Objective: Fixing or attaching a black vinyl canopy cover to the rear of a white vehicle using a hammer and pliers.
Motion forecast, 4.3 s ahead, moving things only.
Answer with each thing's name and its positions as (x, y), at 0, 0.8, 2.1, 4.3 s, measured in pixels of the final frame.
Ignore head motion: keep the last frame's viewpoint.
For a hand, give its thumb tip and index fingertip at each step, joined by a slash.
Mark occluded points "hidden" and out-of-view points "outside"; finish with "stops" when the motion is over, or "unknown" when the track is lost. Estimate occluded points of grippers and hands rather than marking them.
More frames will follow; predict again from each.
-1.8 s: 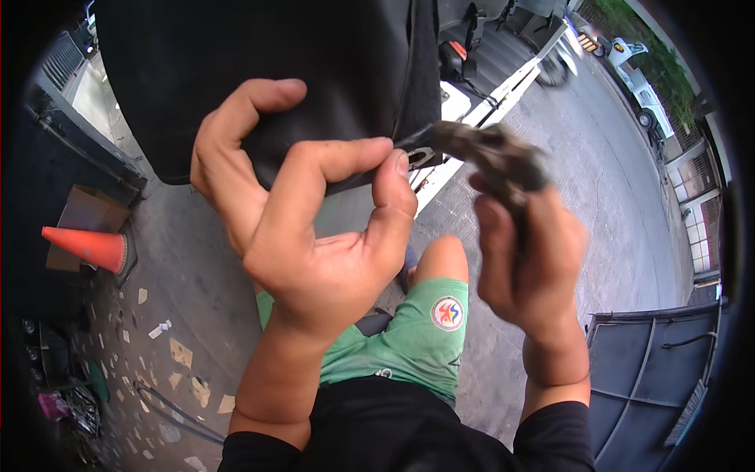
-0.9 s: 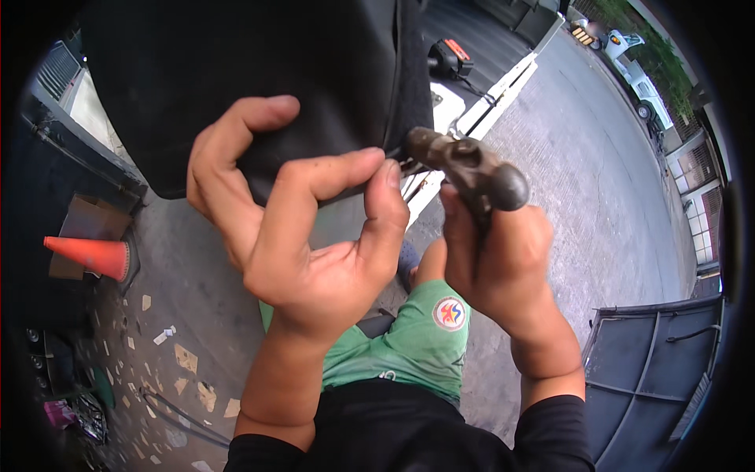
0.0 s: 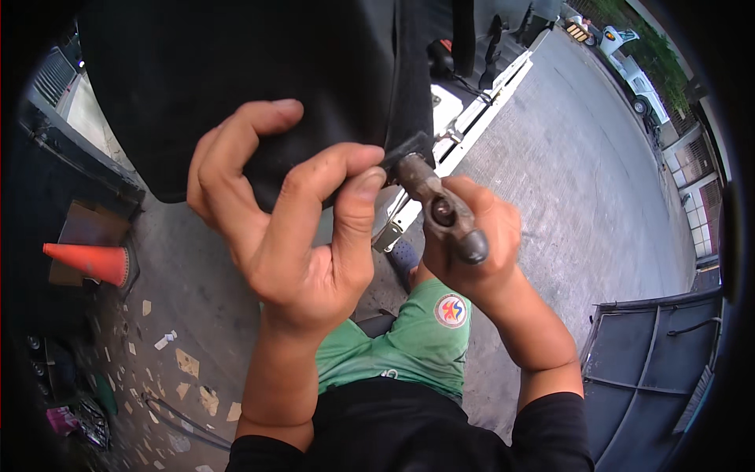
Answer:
ball-peen hammer: (445, 218) (418, 212) (419, 270) (443, 246)
black vinyl canopy cover: (260, 71) (248, 42) (265, 5) (248, 28)
left hand: (356, 173)/(353, 157) (341, 173)/(362, 149) (409, 167)/(433, 137) (339, 166)/(373, 144)
right hand: (416, 212)/(436, 191) (404, 212)/(426, 172) (396, 275)/(398, 252) (443, 278)/(440, 219)

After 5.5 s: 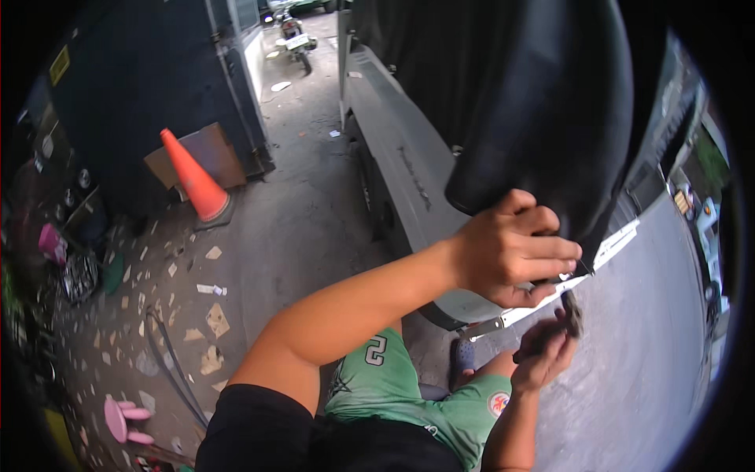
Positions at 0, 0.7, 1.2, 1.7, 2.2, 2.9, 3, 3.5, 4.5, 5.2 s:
ball-peen hammer: (566, 321) (579, 337) (567, 320) (526, 378) (498, 380) (518, 349) (528, 319) (529, 315) (553, 321) (586, 353)
black vinyl canopy cover: (543, 118) (546, 80) (556, 95) (535, 160) (536, 166) (540, 168) (543, 165) (541, 160) (539, 158) (538, 149)
left hand: (548, 282)/(561, 266) (565, 271)/(578, 255) (566, 282)/(577, 275) (531, 254)/(556, 257) (529, 250)/(552, 253) (530, 255)/(548, 254) (529, 255)/(546, 255) (528, 250)/(548, 253) (528, 255)/(545, 242) (527, 280)/(543, 254)
right hand: (567, 341)/(560, 309) (573, 346)/(572, 305) (562, 337)/(562, 306) (506, 344)/(512, 335) (498, 358)/(505, 352) (510, 332)/(535, 318) (514, 328)/(535, 318) (517, 328)/(528, 317) (536, 330)/(545, 326) (558, 351)/(554, 324)

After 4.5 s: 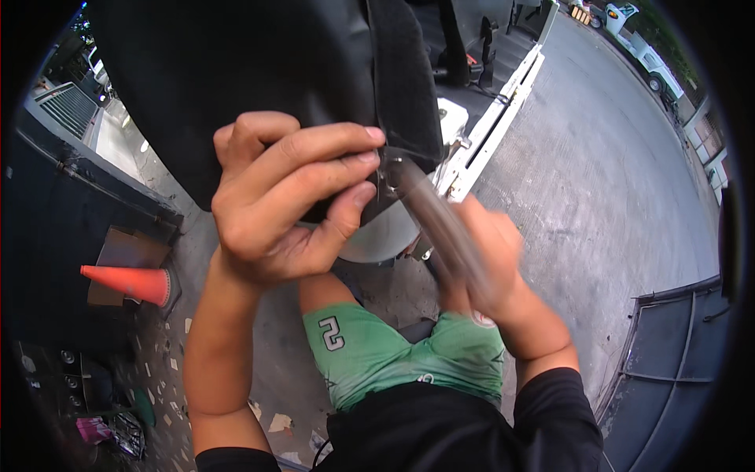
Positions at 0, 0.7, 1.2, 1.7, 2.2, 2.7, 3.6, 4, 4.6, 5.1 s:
ball-peen hammer: (451, 238) (528, 252) (481, 165) (501, 243) (472, 241) (444, 207) (437, 227) (465, 283) (407, 207) (453, 239)
black vinyl canopy cover: (277, 73) (267, 67) (284, 67) (277, 37) (262, 37) (248, 44) (252, 27) (255, 28) outside outside
left hand: (351, 188)/(355, 162) (380, 211)/(366, 176) (402, 237)/(400, 227) (374, 181)/(392, 169) (385, 190)/(393, 169) (396, 173)/(392, 144) (391, 183)/(389, 150) (386, 181)/(387, 146) (376, 178)/(399, 137) (399, 144)/(382, 101)
right hand: (427, 267)/(447, 247) (477, 276)/(462, 235) (431, 163)/(430, 182) (485, 264)/(465, 218) (453, 275)/(460, 234) (429, 229)/(459, 187) (416, 238)/(453, 200) (410, 235)/(444, 193) (398, 222)/(416, 182) (439, 264)/(423, 221)

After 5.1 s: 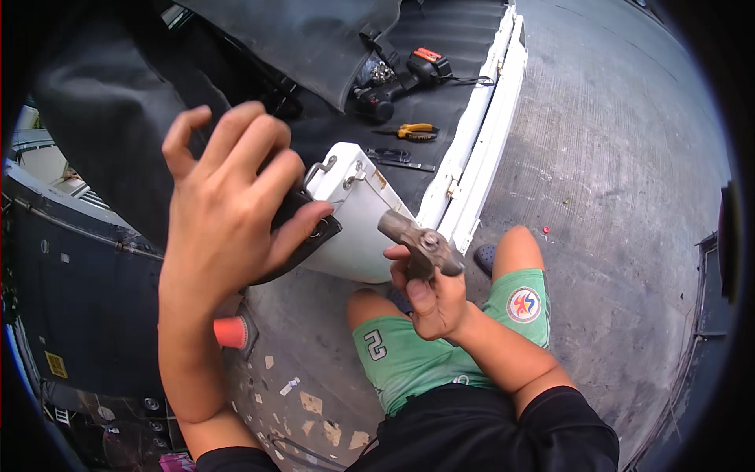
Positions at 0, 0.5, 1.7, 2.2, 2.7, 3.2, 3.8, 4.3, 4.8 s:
ball-peen hammer: (422, 254) (440, 278) (443, 296) (365, 234) (423, 311) (425, 281) (436, 342) (419, 283) (382, 250)
black vinyl canopy cover: (130, 130) (134, 127) (147, 129) (139, 135) (141, 136) (137, 128) (134, 127) stops
left hand: (318, 198)/(285, 176) (310, 158)/(263, 172) (318, 178)/(283, 180) (324, 171)/(290, 181) (328, 171)/(292, 179) (327, 172)/(289, 181) (328, 170)/(289, 179) stops
right hand: (408, 281)/(392, 244) (407, 307)/(401, 264) (385, 286)/(399, 257) (372, 262)/(382, 237) (376, 297)/(386, 273) (392, 286)/(389, 261) (369, 296)/(379, 278) (373, 275)/(382, 256) (383, 264)/(390, 252)

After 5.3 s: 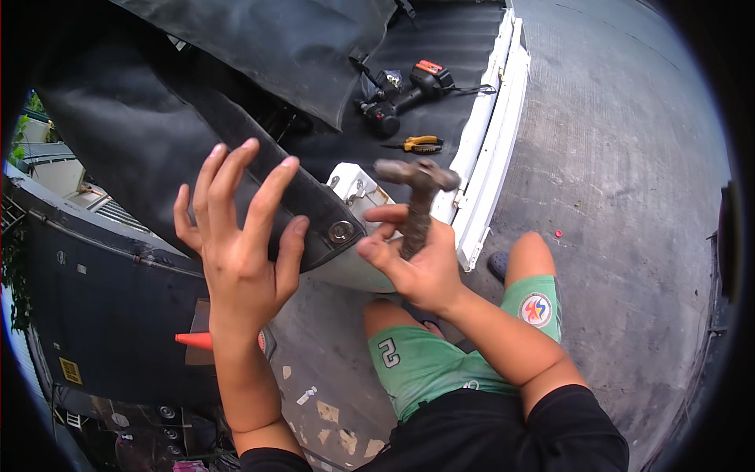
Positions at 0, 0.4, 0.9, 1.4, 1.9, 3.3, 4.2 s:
ball-peen hammer: (418, 210) (426, 164) (407, 149) (428, 126) (398, 193) hidden hidden
yellow-handled pliers: (419, 144) (419, 144) (419, 144) (419, 144) (413, 149) (462, 182) (450, 211)
black vinyl canopy cover: (159, 147) (169, 128) (189, 113) (215, 120) (208, 113) (210, 180) (201, 178)
left hand: (299, 214)/(297, 160) (350, 177)/(325, 165) (338, 206)/(340, 187) (351, 211)/(353, 205) (356, 210)/(353, 205) (382, 173)/(375, 169) (367, 191)/(345, 172)
right hand: (370, 240)/(373, 219) (379, 191)/(378, 202) (360, 190)/(369, 203) (418, 155)/(427, 159) (416, 153)/(417, 138) (466, 208)/(480, 203) (462, 192)/(455, 214)

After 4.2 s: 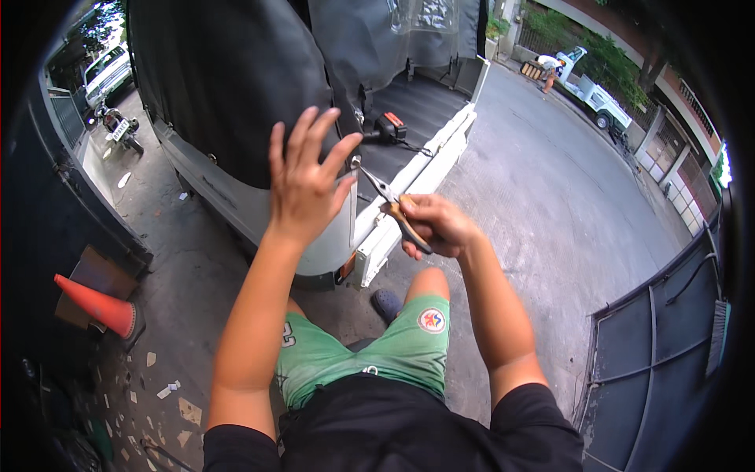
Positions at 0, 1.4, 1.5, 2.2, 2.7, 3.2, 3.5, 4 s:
yellow-handled pliers: (393, 206) (377, 184) stops
black vinyl canopy cover: (265, 88) (261, 50) (269, 43) (274, 25) (270, 2) outside outside hidden
left hand: (344, 171)/(344, 149) (270, 155)/(227, 146) (319, 147)/(265, 111) (326, 161)/(297, 125) unknown
right hand: (406, 196)/(394, 211) (341, 12)/(340, 16) outside outside unknown

